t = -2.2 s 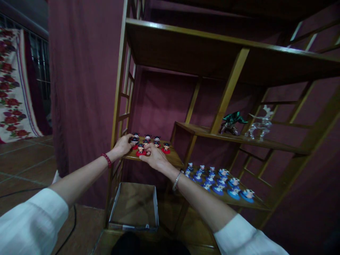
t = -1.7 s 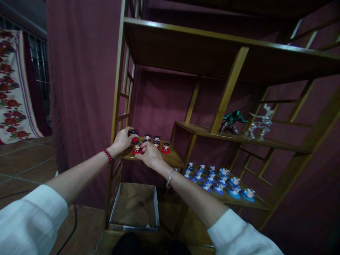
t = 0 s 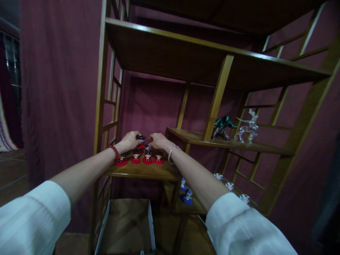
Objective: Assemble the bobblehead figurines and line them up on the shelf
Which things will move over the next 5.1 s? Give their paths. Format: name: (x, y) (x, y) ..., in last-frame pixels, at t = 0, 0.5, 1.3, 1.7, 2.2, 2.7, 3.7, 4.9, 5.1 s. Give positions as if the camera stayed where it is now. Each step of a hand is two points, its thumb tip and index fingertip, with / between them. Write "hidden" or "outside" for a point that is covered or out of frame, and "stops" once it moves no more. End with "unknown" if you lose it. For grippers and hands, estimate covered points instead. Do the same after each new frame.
black-haired bobblehead on red base: (140, 141) (144, 141) (151, 144) (150, 146) (151, 147) (150, 147) hidden (137, 148) (136, 148)
black-haired bobblehead on dark base: hidden hidden hidden hidden hidden hidden (144, 146) (124, 147) (123, 148)
bobblehead with black headdress: (149, 148) (149, 147) (156, 150) (155, 149) (156, 149) (156, 149) (149, 149) stops
left hand: (141, 142)/(142, 139) (145, 142)/(145, 138) (151, 145)/(152, 143) (152, 149)/(152, 146) (150, 150)/(150, 146) (149, 150)/(151, 148) (145, 145)/(149, 144) (126, 149)/(127, 148) (126, 149)/(127, 147)
right hand: (150, 146)/(148, 141) (148, 150)/(147, 145) (159, 151)/(157, 144) (158, 152)/(157, 145) (159, 151)/(157, 144) (159, 152)/(157, 148) (159, 147)/(153, 142) (139, 149)/(135, 145) (138, 149)/(135, 145)

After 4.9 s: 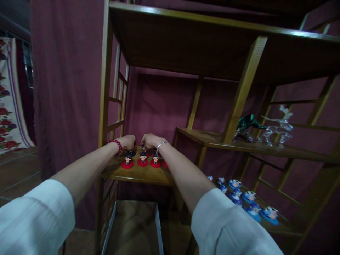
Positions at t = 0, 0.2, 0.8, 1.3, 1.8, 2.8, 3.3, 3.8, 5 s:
left hand: (133, 150)/(133, 149) (132, 150)/(133, 148) (132, 150)/(132, 146) (132, 142)/(135, 139) (132, 145)/(137, 145) (131, 153)/(132, 149) (130, 152)/(132, 150) (138, 152)/(145, 148) (142, 151)/(146, 147)
right hand: (146, 150)/(142, 146) (145, 150)/(142, 146) (141, 150)/(139, 146) (143, 149)/(138, 142) (153, 147)/(149, 141) (159, 155)/(153, 150) (159, 154)/(154, 150) (159, 154)/(155, 148) (156, 153)/(154, 148)

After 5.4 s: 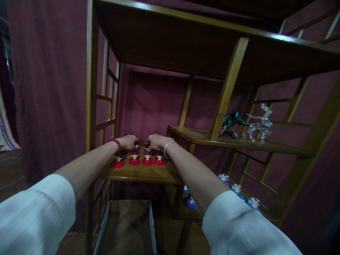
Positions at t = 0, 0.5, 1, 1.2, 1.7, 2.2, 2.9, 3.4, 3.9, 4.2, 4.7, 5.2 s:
left hand: (134, 149)/(138, 146) (133, 150)/(138, 148) (134, 150)/(140, 146) (136, 148)/(140, 144) (133, 140)/(137, 135) (132, 141)/(135, 136) (126, 140)/(131, 139) (108, 181)/(112, 166) (112, 178)/(115, 164) (112, 177)/(115, 164) (112, 176)/(115, 162) (130, 184)/(133, 171)
right hand: (149, 152)/(146, 145) (150, 152)/(146, 147) (156, 151)/(150, 142) (159, 152)/(154, 145) (159, 152)/(155, 147) (161, 152)/(156, 146) (146, 137)/(144, 134) (117, 174)/(115, 176) (112, 178)/(117, 180) (110, 179)/(116, 179) (113, 181)/(117, 180) (132, 175)/(136, 178)

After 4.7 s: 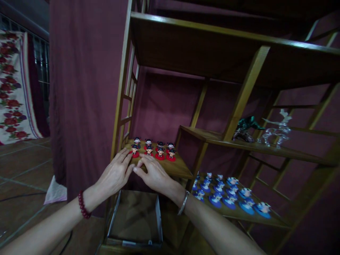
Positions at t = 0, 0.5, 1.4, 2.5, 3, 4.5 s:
left hand: (133, 165)/(135, 154) (148, 173)/(150, 163) (145, 176)/(149, 164) (137, 172)/(140, 161) (141, 175)/(146, 163) (152, 175)/(155, 163)
right hand: (135, 169)/(138, 169) (150, 166)/(153, 169) (149, 149)/(148, 144) (147, 150)/(143, 148) (157, 145)/(153, 142) (163, 155)/(158, 146)

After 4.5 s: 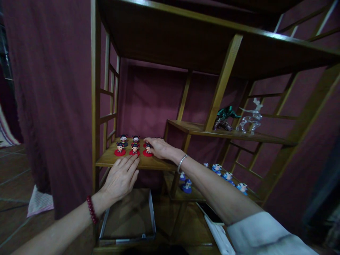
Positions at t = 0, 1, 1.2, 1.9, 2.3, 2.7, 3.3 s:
left hand: (137, 171)/(141, 159) (132, 172)/(140, 160) stops
right hand: (150, 150)/(144, 141) (158, 150)/(154, 148) (161, 151)/(156, 150) (161, 152)/(155, 147) (152, 148)/(150, 140) (147, 149)/(145, 146) (148, 150)/(145, 147)

